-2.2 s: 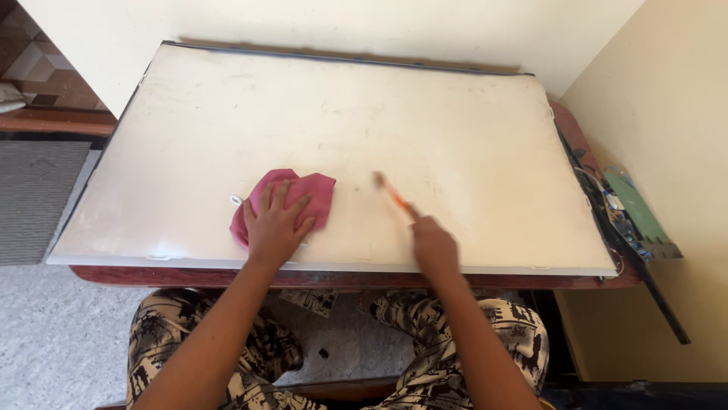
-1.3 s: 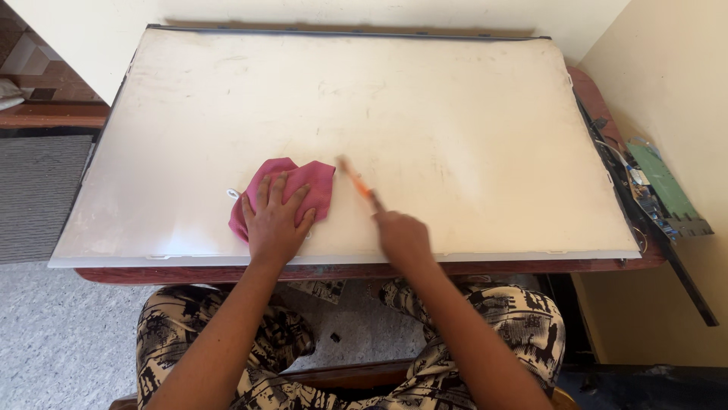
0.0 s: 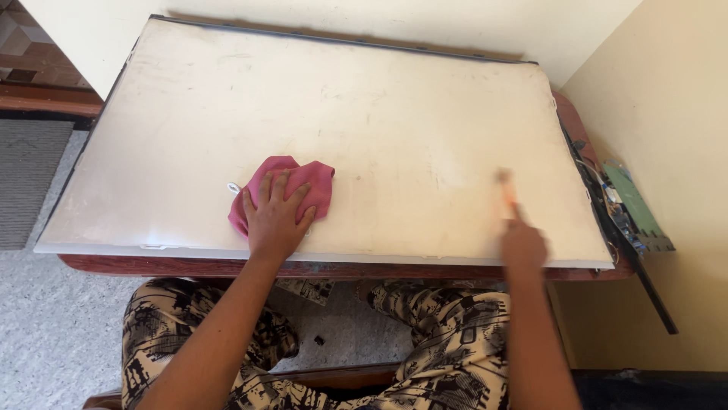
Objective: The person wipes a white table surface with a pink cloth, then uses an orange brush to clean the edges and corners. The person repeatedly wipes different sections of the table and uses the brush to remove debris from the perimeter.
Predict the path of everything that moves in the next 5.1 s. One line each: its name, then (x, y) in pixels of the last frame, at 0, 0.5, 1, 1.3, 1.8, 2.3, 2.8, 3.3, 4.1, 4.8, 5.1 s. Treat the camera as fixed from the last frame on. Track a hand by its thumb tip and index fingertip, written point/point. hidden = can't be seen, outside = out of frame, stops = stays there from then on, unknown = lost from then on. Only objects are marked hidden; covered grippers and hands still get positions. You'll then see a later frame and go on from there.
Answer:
orange toothbrush: (510, 200) (429, 195) (436, 189) (378, 193) (446, 175) (416, 166) (411, 103) (385, 87) (320, 94) (394, 89) (332, 105)
left hand: (314, 210)/(306, 186) (313, 209)/(305, 184) (314, 209)/(305, 185) (312, 209)/(304, 184) (314, 204)/(305, 179) (321, 198)/(313, 176) (322, 198)/(313, 177) (319, 203)/(311, 180) stops
right hand: (507, 222)/(509, 223) (445, 220)/(443, 207) (442, 215)/(445, 215) (394, 221)/(395, 201) (447, 205)/(453, 184) (427, 196)/(431, 176) (415, 124)/(421, 117) (397, 109)/(398, 88) (341, 116)/(335, 95) (397, 112)/(404, 109) (354, 128)/(349, 109)

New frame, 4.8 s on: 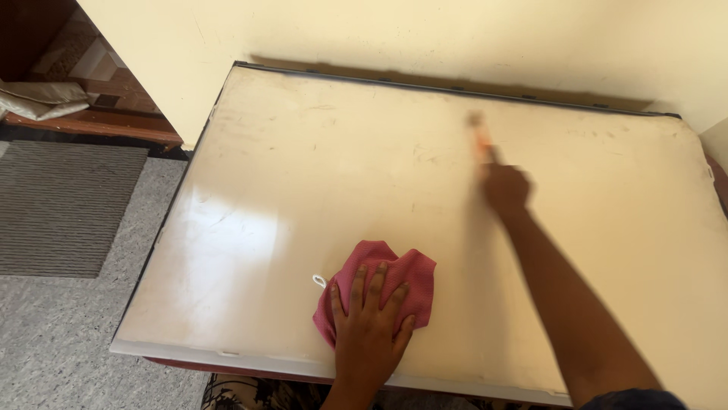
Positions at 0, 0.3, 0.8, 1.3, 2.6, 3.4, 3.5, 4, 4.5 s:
orange toothbrush: (483, 141) (414, 164) (591, 198) (419, 201) (655, 269) (536, 200) (556, 178) (487, 115) (487, 120)
left hand: (411, 319)/(401, 286) (409, 322)/(399, 290) (407, 326)/(396, 295) (406, 326)/(395, 293) (401, 330)/(393, 296) (413, 327)/(402, 286) (421, 325)/(409, 288) (425, 331)/(416, 297) (422, 333)/(413, 298)
right hand: (486, 170)/(494, 165) (438, 193)/(433, 169) (585, 220)/(591, 208) (450, 227)/(440, 203) (655, 300)/(656, 279) (546, 223)/(550, 202) (567, 194)/(571, 175) (497, 143)/(500, 127) (501, 149)/(501, 130)

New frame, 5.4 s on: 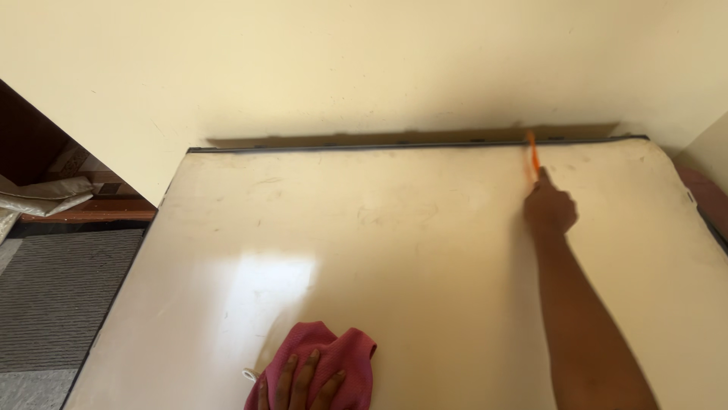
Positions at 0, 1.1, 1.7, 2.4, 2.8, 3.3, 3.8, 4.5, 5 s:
orange toothbrush: (536, 159) (603, 160) (642, 168) (638, 179) (645, 201) (661, 247) (656, 147) (660, 150) (449, 168)
left hand: (347, 382)/(334, 352) (335, 387)/(324, 356) (334, 390)/(323, 358) (332, 392)/(322, 360) (332, 395)/(320, 357) (325, 383)/(317, 347) (335, 385)/(326, 348) (340, 384)/(329, 349) (341, 387)/(329, 347)
right hand: (531, 181)/(534, 166) (607, 190)/(609, 173) (644, 205)/(652, 184) (640, 212)/(650, 194) (644, 232)/(656, 212) (672, 292)/(686, 260) (662, 184)/(678, 159) (663, 164)/(675, 147) (469, 194)/(468, 175)

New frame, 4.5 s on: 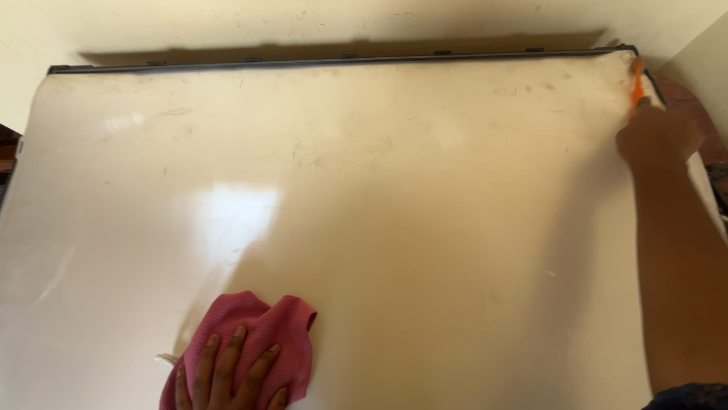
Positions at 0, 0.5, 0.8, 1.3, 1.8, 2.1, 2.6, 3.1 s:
orange toothbrush: (638, 89) (407, 114) (500, 102) (352, 61) (334, 61) (248, 65) (220, 77) (185, 72)
left hand: (286, 381)/(270, 345) (288, 384)/(270, 342) (301, 380)/(281, 339) (304, 370)/(284, 332) (300, 368)/(283, 331) (297, 368)/(280, 334) (298, 371)/(278, 334) (285, 378)/(263, 339)
right hand: (640, 105)/(654, 85) (430, 145)/(430, 122) (473, 116)/(483, 117) (368, 100)/(373, 73) (335, 88)/(349, 68) (265, 99)/(267, 72) (235, 110)/(239, 85) (208, 105)/(217, 85)

